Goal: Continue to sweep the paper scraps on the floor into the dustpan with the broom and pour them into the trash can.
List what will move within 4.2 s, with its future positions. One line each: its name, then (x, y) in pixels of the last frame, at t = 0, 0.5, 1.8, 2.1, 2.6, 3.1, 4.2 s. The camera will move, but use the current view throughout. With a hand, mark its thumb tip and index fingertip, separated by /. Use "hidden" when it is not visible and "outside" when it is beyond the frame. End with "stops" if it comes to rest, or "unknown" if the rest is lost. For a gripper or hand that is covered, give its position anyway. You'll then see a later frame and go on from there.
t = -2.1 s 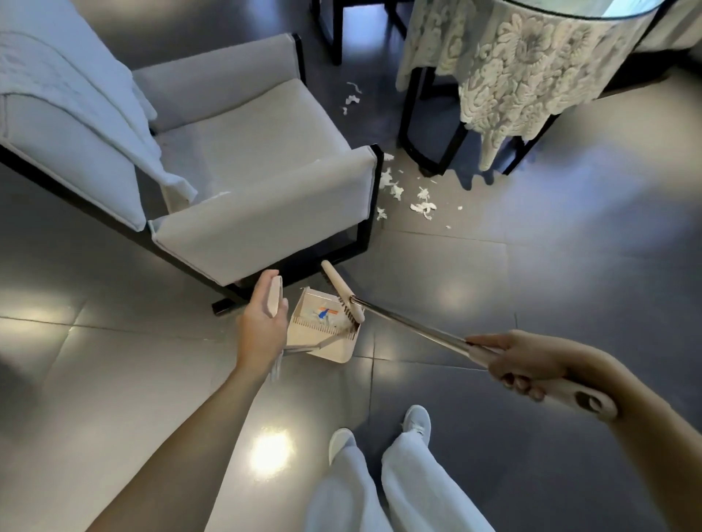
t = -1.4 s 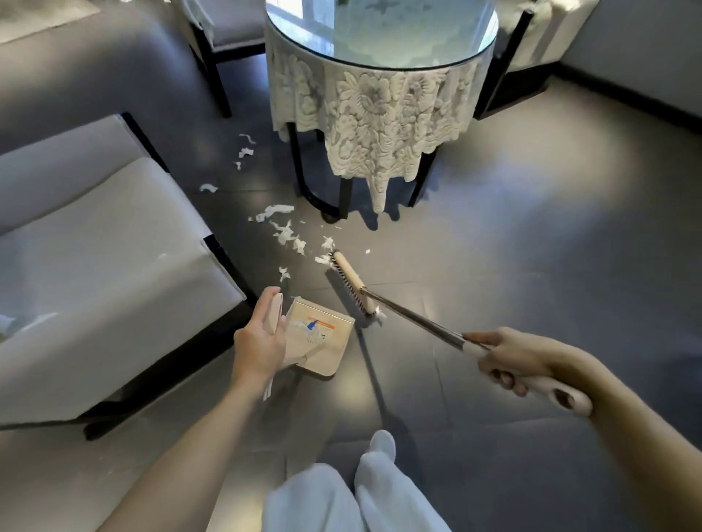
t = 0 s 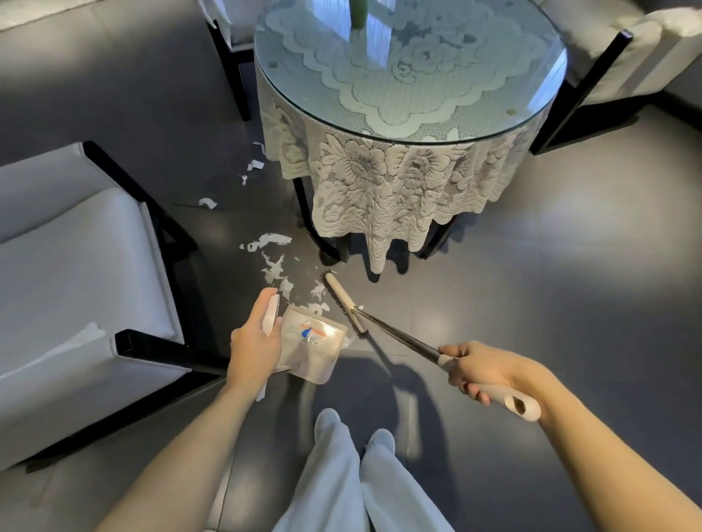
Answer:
broom with metal handle: (406, 340) (375, 351) (327, 352) (304, 276) (330, 296) (357, 353) (317, 375)
beige long-handled dustpan: (307, 346) (285, 372) (234, 445) (257, 377) (270, 351) (259, 403) (228, 425)
white paper scraps: (281, 274) (281, 274) (242, 318) (259, 283) (280, 310) (258, 381) (220, 407)
left hand: (277, 318)/(278, 290) (226, 363)/(225, 335) (190, 427)/(186, 393) (207, 375)/(193, 346) (208, 371)/(197, 338) (204, 388)/(194, 360) (165, 418)/(151, 389)
right hand: (457, 380)/(432, 364) (410, 400)/(396, 388) (376, 389)/(371, 389) (360, 299)/(354, 294) (388, 298)/(376, 298) (433, 369)/(402, 350) (384, 387)/(361, 373)

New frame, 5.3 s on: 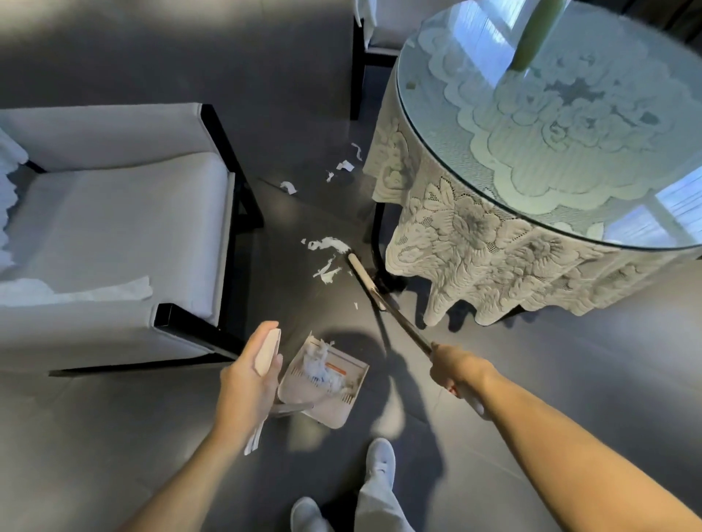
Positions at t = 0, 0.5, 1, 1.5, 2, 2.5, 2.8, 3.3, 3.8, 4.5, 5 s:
broom with metal handle: (404, 322) (413, 433) (376, 403) (311, 436) (352, 480) (314, 494) (321, 513) (272, 442) (321, 428) (342, 183) (334, 202)
beige long-handled dustpan: (320, 383) (307, 418) (265, 469) (229, 459) (221, 504) (216, 529) outside outside (205, 473) (281, 248) (281, 212)
white paper scraps: (319, 365) (310, 396) (273, 454) (232, 442) (226, 490) (224, 512) (205, 525) (192, 517) (205, 454) (282, 240) (283, 204)
left hand: (277, 355)/(281, 329) (269, 366)/(273, 337) (215, 435)/(214, 396) (185, 405)/(176, 370) (173, 466)/(171, 424) (165, 460)/(168, 428) (150, 487)/(148, 451) (138, 481)/(131, 446) (168, 429)/(162, 391) (239, 214)/(235, 192) (247, 176)/(239, 155)
right hand: (449, 382)/(438, 363) (513, 520)/(465, 467) (440, 468)/(417, 430) (369, 494)/(355, 452) outside/(404, 495) outside outside/(358, 523) (309, 512)/(309, 472) (386, 489)/(361, 442) (372, 207)/(371, 209) (380, 218)/(367, 224)

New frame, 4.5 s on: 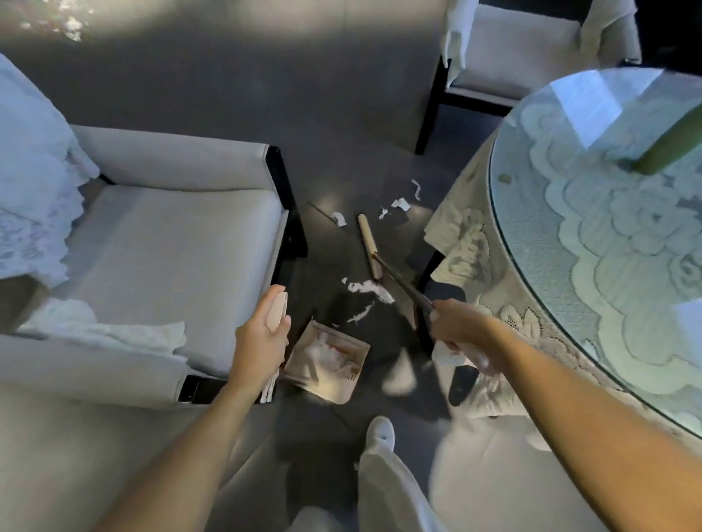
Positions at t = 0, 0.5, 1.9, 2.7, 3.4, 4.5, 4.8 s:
broom with metal handle: (406, 286) (393, 313) (369, 137) (409, 80) (389, 111) (413, 125) (377, 107)
beige long-handled dustpan: (325, 363) (332, 314) (337, 151) (350, 87) (343, 68) (356, 83) (356, 78)
white paper scraps: (327, 353) (335, 303) (337, 146) (353, 82) (348, 66) (361, 81) (362, 74)
left hand: (285, 315)/(286, 289) (302, 265)/(297, 239) (300, 121)/(296, 101) (332, 68)/(338, 48) (339, 44)/(350, 24) (369, 55)/(382, 40) (370, 47)/(382, 31)
right hand: (437, 327)/(434, 321) (446, 354)/(428, 350) (404, 152)/(392, 155) (431, 99)/(424, 101) (391, 124)/(398, 131) (406, 135)/(411, 144) (375, 115)/(378, 126)

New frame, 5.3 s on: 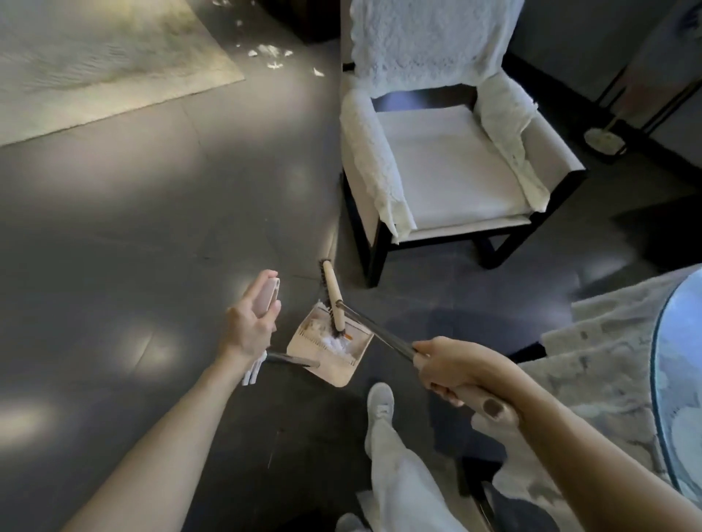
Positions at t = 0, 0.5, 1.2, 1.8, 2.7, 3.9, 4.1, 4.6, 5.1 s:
broom with metal handle: (387, 337) (305, 154) (243, 131) (252, 44) outside outside outside outside outside
beige long-handled dustpan: (328, 346) (255, 200) (205, 136) (215, 62) outside outside outside outside outside
white paper scraps: (329, 338) (266, 244) (239, 210) (242, 139) (307, 14) outside outside outside outside
left hand: (276, 300)/(281, 277) (200, 173)/(194, 149) (174, 110)/(173, 98) (186, 38)/(181, 26) outside outside outside outside outside
right hand: (425, 375)/(412, 363) (337, 173)/(328, 175) (265, 138)/(262, 143) (271, 47)/(267, 55) outside outside outside outside outside

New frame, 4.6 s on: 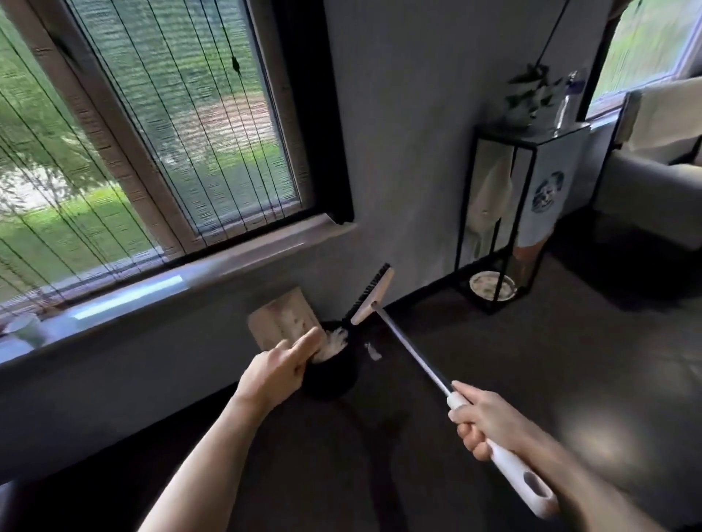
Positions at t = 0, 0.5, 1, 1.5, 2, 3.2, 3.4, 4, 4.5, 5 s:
broom with metal handle: (423, 364) (414, 347) (417, 374) (412, 395) (428, 411) (441, 424) (449, 433) outside outside hidden
beige long-handled dustpan: (283, 324) (277, 326) (285, 330) (282, 323) (308, 326) (294, 310) (296, 308) outside hidden hidden
white paper scraps: (294, 325) (308, 335) (312, 339) (305, 334) (323, 344) stops
left hand: (301, 362)/(322, 325) (336, 366)/(325, 335) (335, 405)/(331, 377) (322, 447)/(308, 427) (330, 496)/(317, 467) (330, 482)/(312, 454) (331, 490)/(312, 458) outside unknown
right hand: (451, 420)/(449, 378) (433, 395)/(437, 360) (434, 427)/(440, 389) (434, 450)/(437, 409) (452, 463)/(451, 423) (471, 479)/(466, 435) (488, 495)/(476, 445) outside outside unknown

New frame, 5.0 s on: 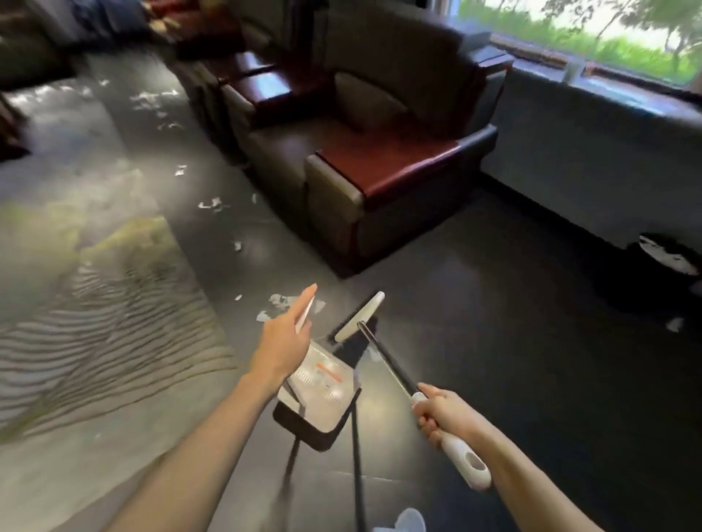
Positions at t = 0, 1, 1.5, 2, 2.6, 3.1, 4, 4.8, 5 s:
broom with metal handle: (395, 371) outside hidden hidden hidden hidden hidden hidden hidden
beige long-handled dustpan: (318, 387) outside hidden hidden hidden hidden hidden hidden hidden
right hand: (418, 417)/(406, 393) outside unknown

